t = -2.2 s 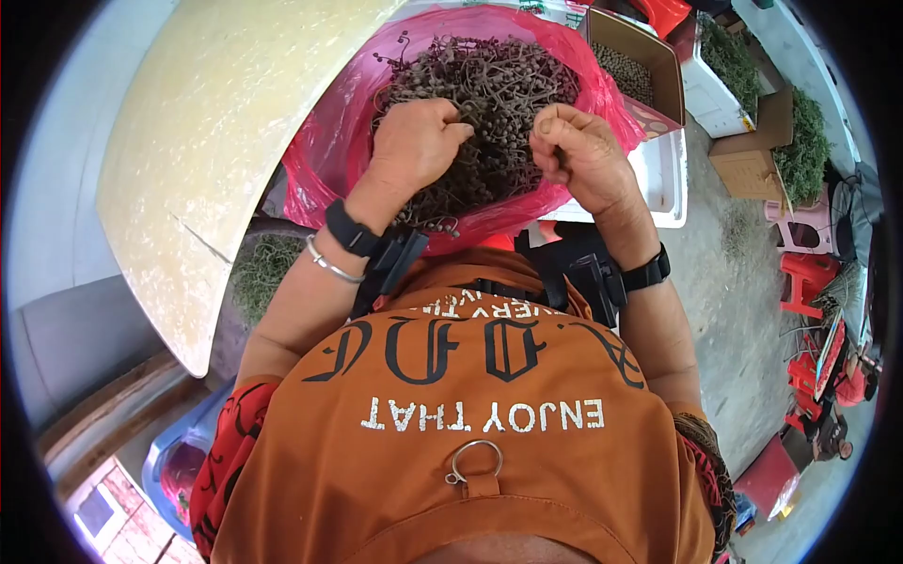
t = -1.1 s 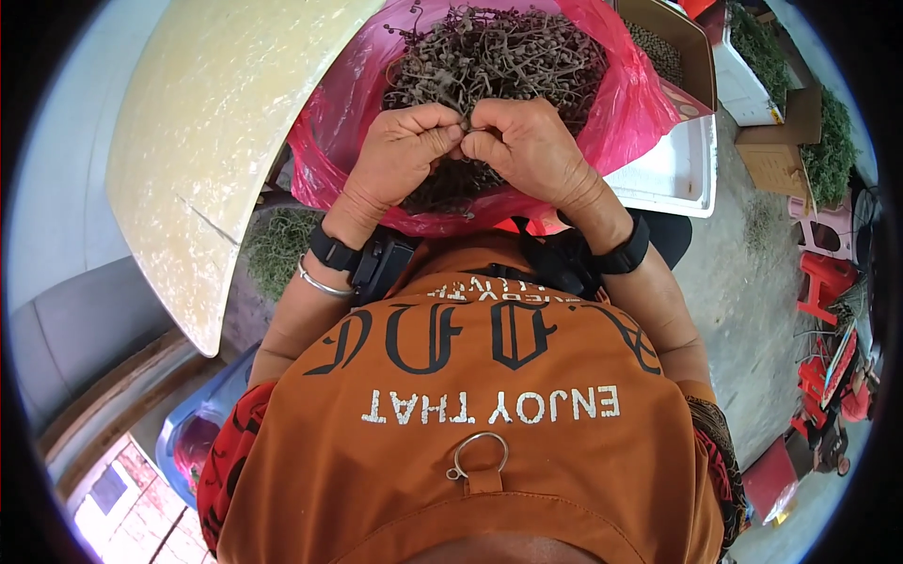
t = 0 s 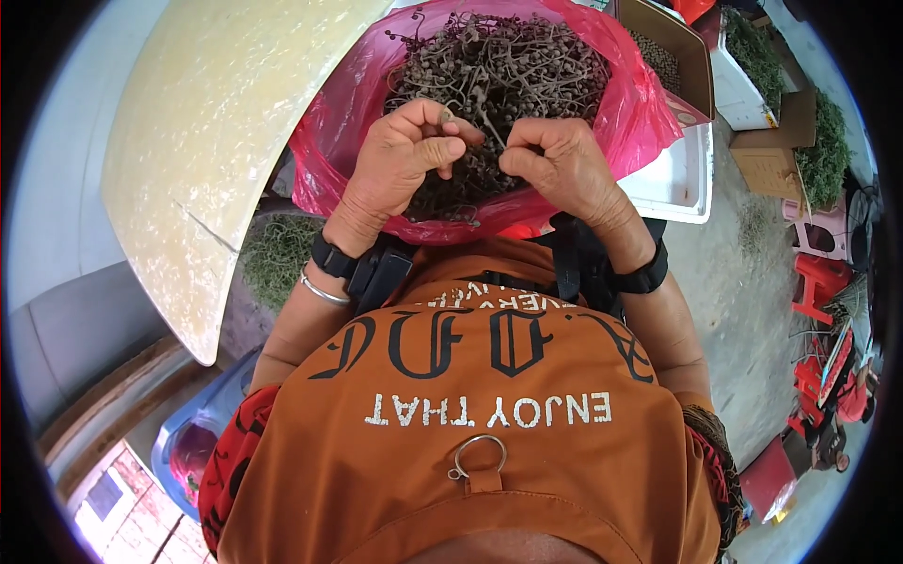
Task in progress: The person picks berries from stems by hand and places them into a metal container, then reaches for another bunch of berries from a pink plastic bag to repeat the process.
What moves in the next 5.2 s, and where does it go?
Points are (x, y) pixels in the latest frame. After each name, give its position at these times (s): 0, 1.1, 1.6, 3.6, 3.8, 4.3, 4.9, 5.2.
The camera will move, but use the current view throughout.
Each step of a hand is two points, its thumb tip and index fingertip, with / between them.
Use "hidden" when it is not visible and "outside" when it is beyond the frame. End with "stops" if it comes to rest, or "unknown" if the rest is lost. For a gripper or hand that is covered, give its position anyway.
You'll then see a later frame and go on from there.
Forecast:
thin berry sprig: (480, 124) (478, 150) (488, 168) (475, 186) (473, 162) (459, 139) (452, 111) (427, 116)
left hand: (465, 145)/(462, 128) (470, 157)/(468, 148) (484, 175)/(475, 164) (466, 188)/(453, 173) (452, 170)/(442, 157) (479, 161)/(479, 107) (427, 125)/(430, 114) (382, 89)/(389, 94)
right hand: (507, 162)/(519, 165) (488, 138)/(492, 138) (531, 190)/(530, 202) (523, 137)/(513, 147) (551, 104)/(543, 111) (472, 135)/(477, 123) (529, 105)/(530, 116) (521, 130)/(524, 139)

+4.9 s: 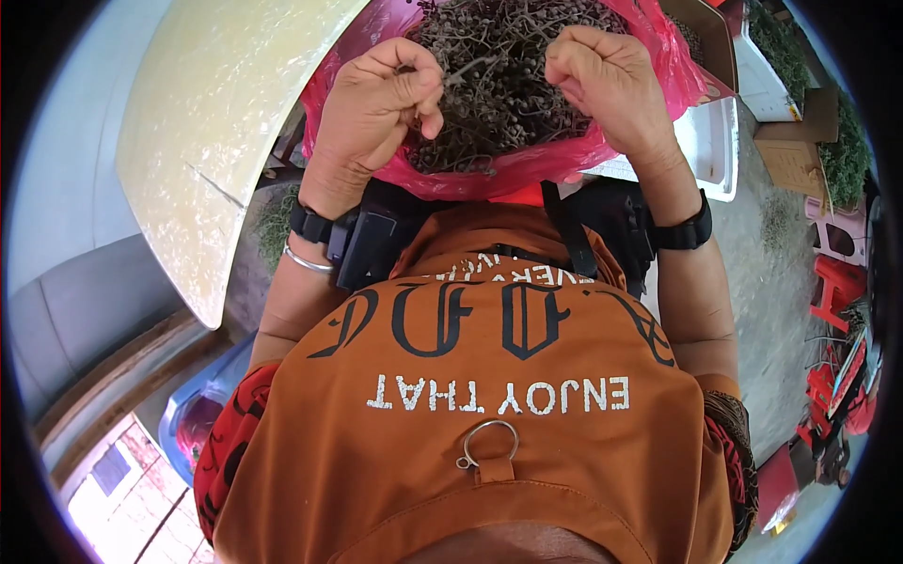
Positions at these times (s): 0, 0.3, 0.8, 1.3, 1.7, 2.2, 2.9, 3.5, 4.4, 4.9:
thin berry sprig: (466, 68) (439, 71) (498, 60) hidden hidden hidden hidden hidden hidden hidden
branched berry sprig: hidden hidden hidden (507, 81) (508, 131) (454, 123) (452, 106) (480, 111) (504, 104) hidden
left hand: (440, 80)/(443, 70) (394, 45)/(400, 49) (476, 49)/(478, 52) (507, 89)/(510, 73) (498, 150)/(506, 139) (437, 120)/(439, 122) (434, 66)/(444, 68) (472, 101)/(464, 91) (506, 106)/(491, 107) (513, 116)/(497, 99)
right hand: (544, 62)/(545, 74) (538, 93)/(541, 102) (484, 89)/(480, 77) (518, 83)/(523, 85) (522, 140)/(535, 143) (572, 117)/(586, 133) (477, 117)/(470, 101) (538, 116)/(553, 131) (560, 133)/(566, 155) (570, 91)/(564, 89)

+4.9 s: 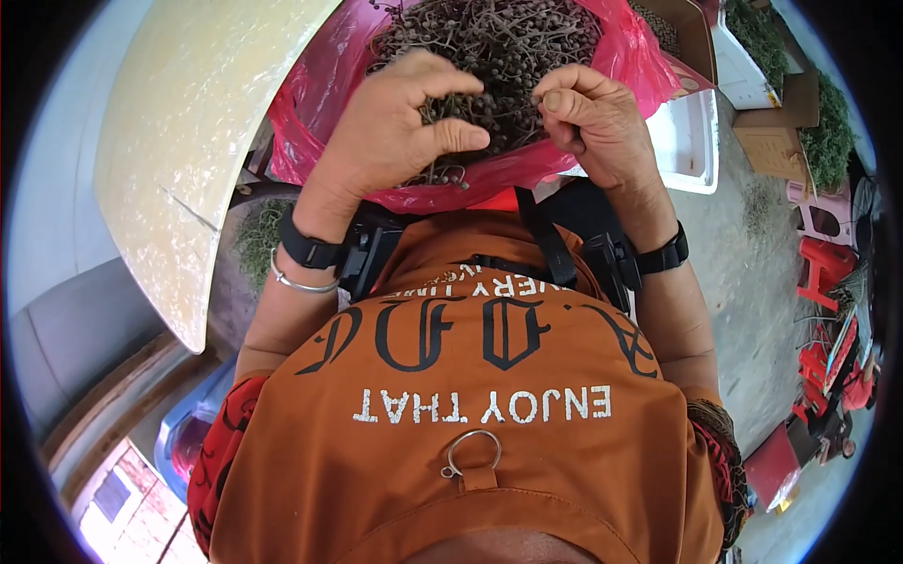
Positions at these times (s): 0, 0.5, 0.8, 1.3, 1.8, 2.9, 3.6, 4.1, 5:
small berry sprig: hidden hidden hidden hidden hidden hidden (457, 118) (488, 122) (465, 132)
left hand: (485, 122)/(469, 105) (514, 114)/(504, 122) (490, 132)/(487, 148) (490, 114)/(484, 131) (499, 73)/(488, 102) (428, 73)/(423, 84) (396, 209)/(402, 195) (460, 131)/(478, 121) (457, 133)/(448, 132)
right hand: (544, 93)/(538, 91) (515, 111)/(512, 97) (510, 127)/(506, 120) (528, 89)/(522, 87) (489, 85)/(493, 71) (575, 55)/(567, 71) (462, 115)/(480, 114) (486, 134)/(497, 153) (551, 80)/(550, 89)

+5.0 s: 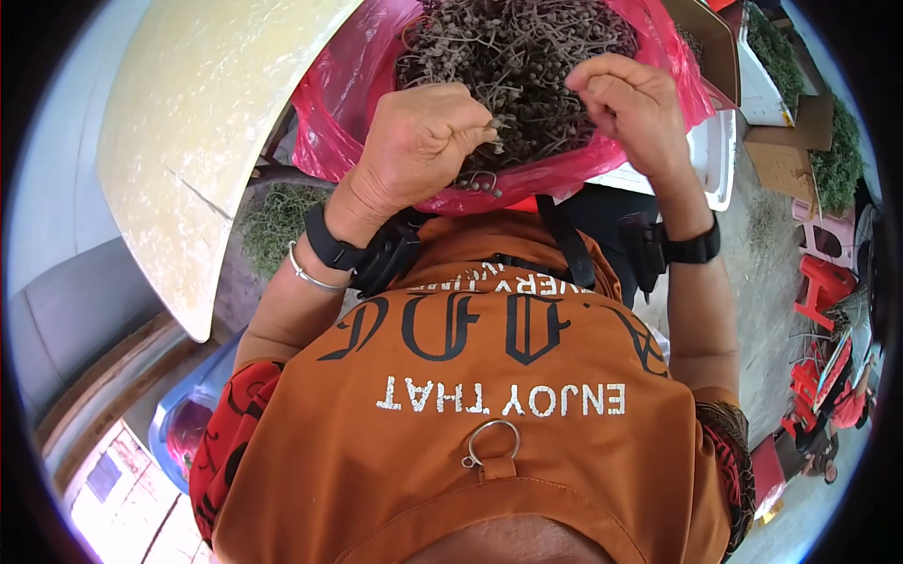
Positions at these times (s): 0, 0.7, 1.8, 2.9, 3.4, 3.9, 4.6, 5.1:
small berry sprig: (497, 133) (518, 125) (513, 120) (464, 70) (490, 76) hidden hidden hidden
left hand: (488, 133)/(480, 132) (508, 125)/(499, 125) (509, 135)/(488, 132) (454, 53)/(459, 59) (477, 59)/(479, 68) (527, 113)/(533, 98) (528, 136)/(521, 120) (522, 146)/(503, 135)
right hand: (585, 88)/(583, 97) (525, 134)/(542, 138) (509, 120)/(530, 146) (761, 34)/(753, 24) (508, 105)/(526, 101) (547, 109)/(562, 106) (546, 138)/(558, 135) (555, 127)/(561, 130)

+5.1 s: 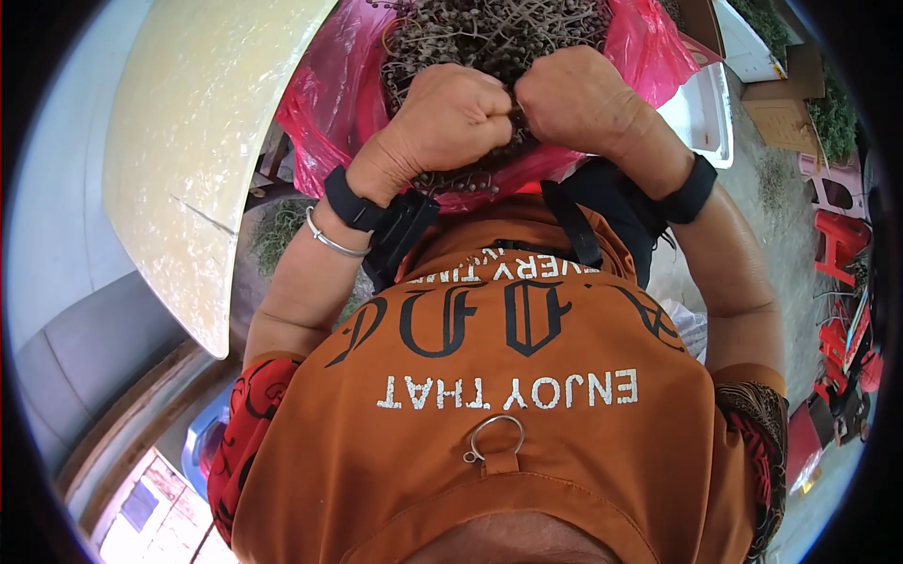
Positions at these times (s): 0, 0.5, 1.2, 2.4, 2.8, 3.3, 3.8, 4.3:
curved berry sprig: (514, 102) (473, 93) (487, 91) (500, 90) (499, 88) (492, 50) hidden hidden
left hand: (505, 132)/(485, 123) (475, 105)/(458, 113) (475, 88)/(473, 97) (512, 100)/(501, 82) (501, 97)/(493, 86) (476, 52)/(462, 55) (477, 65)/(467, 72) (517, 76)/(502, 58)
right hand: (535, 108)/(542, 110) (546, 49)/(545, 57) (513, 87)/(510, 84) (517, 91)/(512, 80) (521, 95)/(533, 88) (601, 84)/(593, 101) (544, 72)/(534, 73) (534, 85)/(530, 76)

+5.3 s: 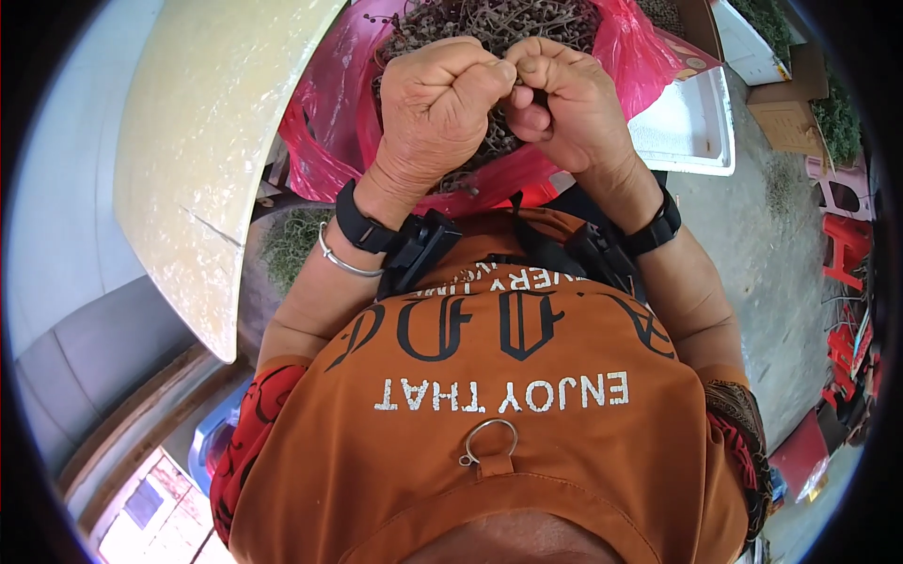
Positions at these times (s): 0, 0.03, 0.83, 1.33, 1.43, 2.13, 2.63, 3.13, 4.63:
left hand: (504, 70)/(499, 86) (510, 66)/(502, 81) (469, 45)/(464, 51) (491, 104)/(485, 115) (493, 116)/(485, 128) (439, 43)/(439, 53) (442, 75)/(431, 72) (351, 186)/(342, 183) (466, 84)/(463, 75)
right hand: (519, 60)/(510, 69) (521, 56)/(512, 65) (488, 70)/(504, 52) (493, 102)/(515, 89) (497, 117)/(518, 105) (512, 104)/(505, 111) (510, 35)/(506, 58) (517, 80)/(527, 85) (567, 50)/(551, 53)

